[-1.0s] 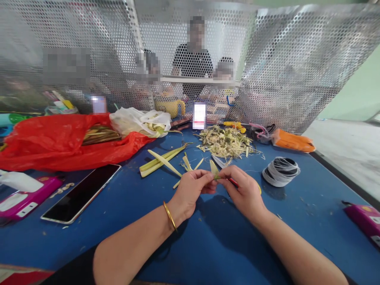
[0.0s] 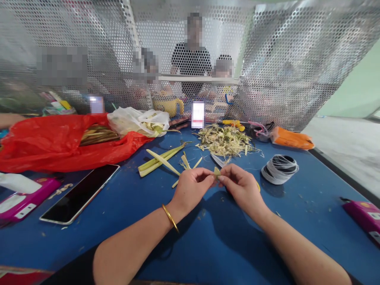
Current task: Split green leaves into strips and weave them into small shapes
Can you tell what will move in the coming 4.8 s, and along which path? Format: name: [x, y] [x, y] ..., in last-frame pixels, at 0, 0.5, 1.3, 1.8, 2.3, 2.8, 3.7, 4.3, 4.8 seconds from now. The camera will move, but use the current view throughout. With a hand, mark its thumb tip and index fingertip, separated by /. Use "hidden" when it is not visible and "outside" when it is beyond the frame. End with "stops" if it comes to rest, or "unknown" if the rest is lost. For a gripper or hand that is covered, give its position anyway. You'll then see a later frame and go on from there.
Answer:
small folded green leaf strip: [217, 173] [215, 172] [218, 173] [215, 173] [217, 174] [216, 178] [211, 170] [208, 167] [203, 158]
scissors with red and yellow handles: [232, 176] [232, 176] [232, 176] [232, 176] [232, 176] [232, 176] [233, 174] [234, 168] [235, 172]
left hand: [216, 177]/[218, 179] [217, 172]/[216, 179] [219, 177]/[220, 178] [215, 174]/[215, 178] [217, 175]/[217, 174] [215, 178]/[216, 177] [212, 168]/[211, 171] [208, 165]/[208, 169] [204, 158]/[201, 161]
right hand: [219, 176]/[220, 179] [219, 177]/[218, 178] [219, 175]/[222, 171] [221, 175]/[217, 178] [218, 176]/[221, 174] [215, 178]/[217, 180] [241, 182]/[234, 173] [238, 180]/[229, 160] [224, 184]/[224, 164]

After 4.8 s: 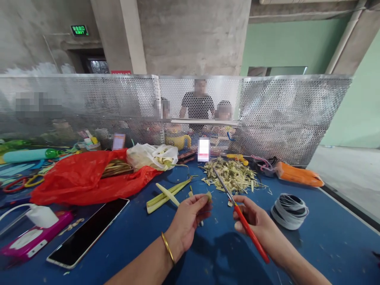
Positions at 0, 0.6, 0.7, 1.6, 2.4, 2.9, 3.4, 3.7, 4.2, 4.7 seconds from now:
small folded green leaf strip: [209, 196] [203, 192] [204, 191] [206, 193] [216, 209] [222, 220] [224, 223] [223, 224] [224, 227] [223, 227]
scissors with red and yellow handles: [239, 213] [231, 221] [232, 221] [232, 230] [229, 228] [233, 232] stops
spool of grey thread: [290, 211] [290, 211] [290, 211] [290, 211] [290, 211] [290, 211] [290, 211] [290, 211] [274, 213] [276, 218]
length of thin grey thread: hidden hidden hidden hidden hidden hidden hidden [251, 190] [248, 221] [239, 217]
left hand: [210, 197]/[208, 199] [204, 193]/[202, 194] [204, 193]/[201, 194] [207, 194]/[204, 196] [218, 207]/[216, 208] [224, 217]/[222, 219] [222, 217]/[222, 221] [221, 216]/[224, 221] [226, 224]/[227, 229] [221, 226]/[225, 231]
right hand: [230, 226]/[230, 202] [228, 239]/[226, 211] [227, 240]/[226, 211] [223, 234]/[218, 225] [233, 228]/[233, 224] [222, 223]/[224, 230] [248, 214]/[246, 214] [246, 206]/[243, 209] [228, 247]/[226, 249] [257, 212]/[270, 209]

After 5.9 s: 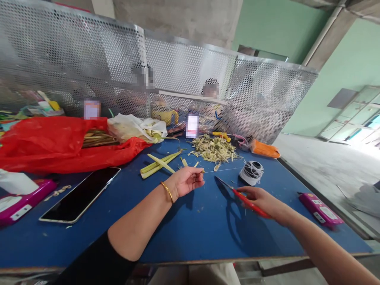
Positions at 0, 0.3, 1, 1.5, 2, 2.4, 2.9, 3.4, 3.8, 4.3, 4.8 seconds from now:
small folded green leaf strip: [202, 170] [203, 171] [210, 184] [208, 177] [210, 176] [211, 176] [224, 167] [217, 171] [215, 160] [206, 169] [205, 171]
scissors with red and yellow handles: [242, 197] [258, 207] [240, 197] [242, 200] stops
cross-shaped woven leaf piece: [186, 165] [186, 165] [186, 165] [186, 165] [186, 165] [186, 165] [186, 165] [194, 172] [203, 160] [202, 173] [203, 175]
length of thin grey thread: [221, 170] [221, 171] hidden hidden hidden hidden [211, 198] [211, 199] [211, 197] [208, 196] [208, 196]
left hand: [202, 170]/[201, 172] [203, 171]/[202, 173] [213, 182]/[210, 183] [212, 175]/[208, 176] [211, 174]/[208, 176] [212, 174]/[209, 176] [205, 177]/[202, 179] [192, 173]/[193, 172] [201, 163]/[200, 160] [204, 165]/[207, 174] [208, 173]/[207, 175]
right hand: [240, 205]/[234, 190] [258, 204]/[247, 204] [242, 200]/[244, 195] [205, 178]/[211, 179] [210, 175]/[209, 178] [212, 174]/[212, 178] [224, 164]/[225, 167] [217, 170]/[217, 174] [217, 160]/[218, 164] [207, 167]/[209, 170] [206, 169]/[208, 171]

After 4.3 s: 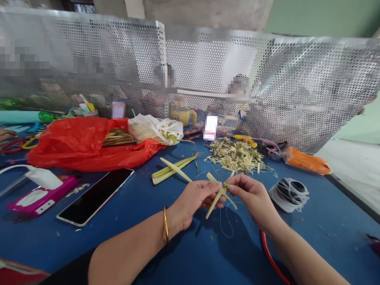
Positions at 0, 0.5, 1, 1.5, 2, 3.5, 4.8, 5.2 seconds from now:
small folded green leaf strip: [225, 186] [224, 189] [226, 186] [222, 190] [221, 192] [221, 195] [225, 202] [232, 190]
cross-shaped woven leaf piece: [220, 192] [220, 195] [218, 188] [220, 192] [220, 191] [221, 195] [227, 197] [232, 189]
left hand: [223, 181]/[226, 192] [227, 193]/[226, 194] [223, 187]/[221, 184] [223, 187]/[223, 186] [222, 190]/[226, 195] [224, 196]/[228, 203] [224, 201]/[227, 205] [229, 197]/[231, 190]
right hand: [227, 184]/[229, 187] [225, 187]/[227, 190] [230, 185]/[231, 190] [224, 190]/[227, 194] [227, 191]/[226, 195] [226, 192]/[227, 198] [225, 194]/[226, 185] [236, 183]/[241, 182]

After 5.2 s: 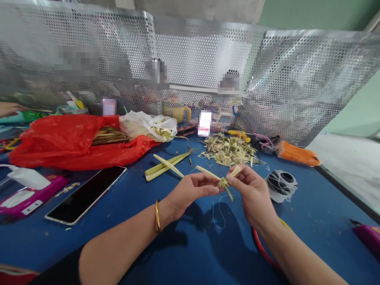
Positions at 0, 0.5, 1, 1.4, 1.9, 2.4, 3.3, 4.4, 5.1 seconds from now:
small folded green leaf strip: [223, 183] [219, 186] [215, 188] [215, 191] [212, 189] [214, 191] [213, 193] [214, 187] [211, 188]
cross-shaped woven leaf piece: [223, 182] [219, 185] [213, 189] [212, 190] [210, 190] [212, 192] [211, 192] [210, 187] [208, 188]
left hand: [220, 189]/[222, 183] [221, 187]/[219, 184] [218, 188]/[213, 185] [217, 191]/[215, 187] [216, 188]/[215, 190] [218, 189]/[217, 192] [215, 194]/[214, 184] [215, 189]/[215, 196] [212, 186]/[214, 193]
right hand: [227, 176]/[231, 175] [222, 180]/[225, 180] [219, 184]/[216, 183] [220, 188]/[219, 195] [222, 186]/[213, 182] [222, 186]/[221, 191] [217, 192]/[214, 195] [219, 188]/[217, 192] [223, 201]/[220, 202]

